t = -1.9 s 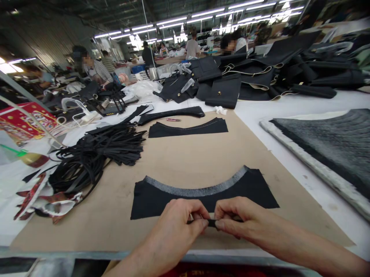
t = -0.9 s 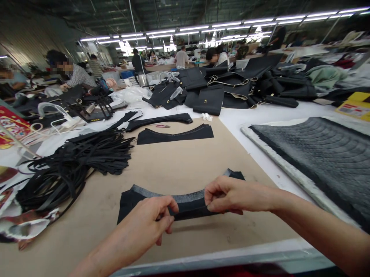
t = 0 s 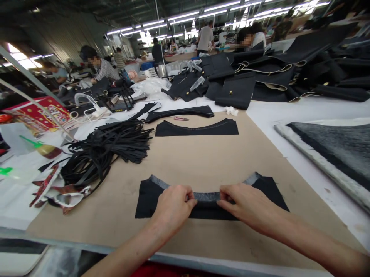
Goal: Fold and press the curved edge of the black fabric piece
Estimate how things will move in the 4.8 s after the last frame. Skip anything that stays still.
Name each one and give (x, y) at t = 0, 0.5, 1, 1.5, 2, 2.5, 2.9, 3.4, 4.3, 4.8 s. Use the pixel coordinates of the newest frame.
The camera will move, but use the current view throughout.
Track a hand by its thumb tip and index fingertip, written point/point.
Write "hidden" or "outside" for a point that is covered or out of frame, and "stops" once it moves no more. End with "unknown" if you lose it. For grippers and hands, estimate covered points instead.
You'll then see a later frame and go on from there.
narrow black strip: (207, 204) (206, 201) (208, 200) (210, 199) (210, 199) (209, 199) (209, 199) (210, 199) stops
left hand: (193, 201)/(192, 204) (193, 198)/(193, 200) (193, 197)/(196, 199) (194, 197)/(197, 197) (195, 197)/(198, 199) (194, 197)/(198, 200) (194, 197)/(197, 200) (193, 196)/(203, 189) (205, 210)/(228, 198) (211, 208)/(231, 197)
right hand: (222, 200)/(226, 205) (220, 197)/(224, 203) (225, 195)/(228, 202) (227, 194)/(231, 202) (227, 194)/(231, 202) (226, 194)/(231, 202) (226, 193)/(229, 200) (226, 197)/(229, 196) (246, 190)/(248, 193) (243, 191)/(251, 187)

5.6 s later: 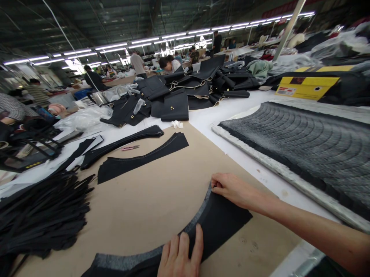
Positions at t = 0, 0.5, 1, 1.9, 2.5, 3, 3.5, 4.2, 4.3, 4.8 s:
narrow black strip: (179, 241) (180, 239) (187, 238) (173, 248) (173, 245) (174, 245) (174, 245) (170, 249) stops
left hand: (185, 244)/(198, 227) (186, 244)/(198, 227) (188, 259)/(185, 237) outside (116, 276)/(118, 270) (116, 275)/(117, 269) (116, 275)/(116, 266) (99, 272)/(100, 264) (98, 272)/(99, 263) (99, 269)/(99, 258)
right hand: (217, 189)/(217, 190) (216, 189)/(215, 187) (208, 190)/(211, 186) (177, 260)/(158, 269) (177, 258)/(159, 269) (179, 255)/(159, 265) (178, 265)/(151, 274) outside/(122, 276) outside/(123, 276) outside/(124, 275)

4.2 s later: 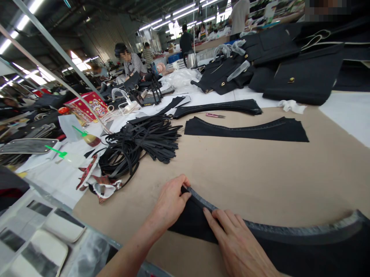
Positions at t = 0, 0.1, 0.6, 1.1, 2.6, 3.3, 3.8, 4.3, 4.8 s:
black fabric piece with curved edge: (260, 245) (260, 245) (260, 245) (260, 245) (260, 245) (248, 236) (247, 236) (245, 236) (244, 234)
narrow black strip: (258, 233) (259, 234) (261, 236) (259, 235) (251, 230) stops
left hand: (188, 194)/(190, 190) (187, 194)/(189, 189) (186, 192)/(188, 186) (182, 189)/(187, 186) (177, 188)/(186, 180) (182, 189)/(186, 192) (178, 189)/(187, 194) (167, 199)/(181, 195) (170, 202)/(181, 195)
right hand: (226, 238)/(205, 212) (226, 239)/(205, 211) (225, 238)/(206, 212) (216, 228)/(201, 203) (210, 212)/(197, 202) (194, 198)/(190, 196) (200, 206)/(187, 199) (200, 208)/(187, 193) (194, 201)/(181, 188)

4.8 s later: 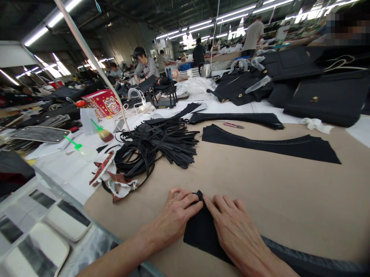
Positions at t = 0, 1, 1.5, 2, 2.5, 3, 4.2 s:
black fabric piece with curved edge: (273, 259) (271, 256) (272, 258) (275, 269) outside outside outside
left hand: (193, 211)/(206, 205) (190, 209)/(205, 204) (189, 210)/(203, 205) (199, 210)/(197, 199) (203, 218)/(200, 217) (207, 223)/(209, 226) (202, 214)/(206, 220)
right hand: (218, 213)/(203, 197) (215, 209)/(201, 194) (211, 207)/(205, 193) (208, 209)/(204, 202) (213, 216)/(209, 218) (217, 219)/(211, 224) (227, 217)/(223, 224)

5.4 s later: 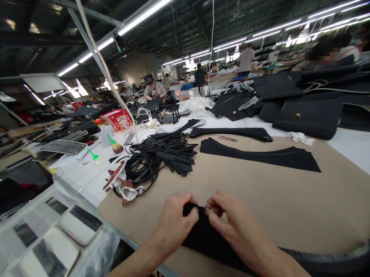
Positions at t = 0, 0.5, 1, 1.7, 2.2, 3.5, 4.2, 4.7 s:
black fabric piece with curved edge: (266, 262) (264, 259) (263, 257) (264, 252) stops
left hand: (195, 209)/(199, 213) (197, 203)/(198, 206) (197, 197)/(197, 194) (190, 204)/(201, 196) (189, 205)/(200, 197) (187, 209)/(196, 200) stops
right hand: (212, 210)/(209, 215) (210, 205)/(202, 200) (205, 207)/(206, 209) (209, 201)/(202, 195) (215, 205)/(200, 194) (205, 209)/(196, 194) (206, 199)/(198, 191) (211, 198)/(200, 186)

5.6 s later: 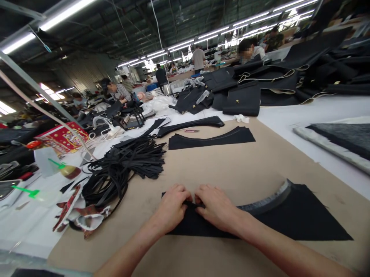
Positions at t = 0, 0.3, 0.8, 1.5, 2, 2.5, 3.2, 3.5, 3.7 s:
left hand: (183, 204)/(192, 205) (183, 202)/(194, 205) (183, 205)/(194, 206) (185, 206)/(197, 205) (187, 216)/(199, 208) (188, 223)/(202, 208) (177, 216)/(188, 204) (176, 218)/(186, 206) (172, 211)/(181, 202)
right hand: (201, 207)/(199, 206) (201, 207)/(196, 207) (204, 208)/(198, 210) (209, 211)/(205, 214) (211, 210)/(208, 216) (212, 212)/(210, 216) stops

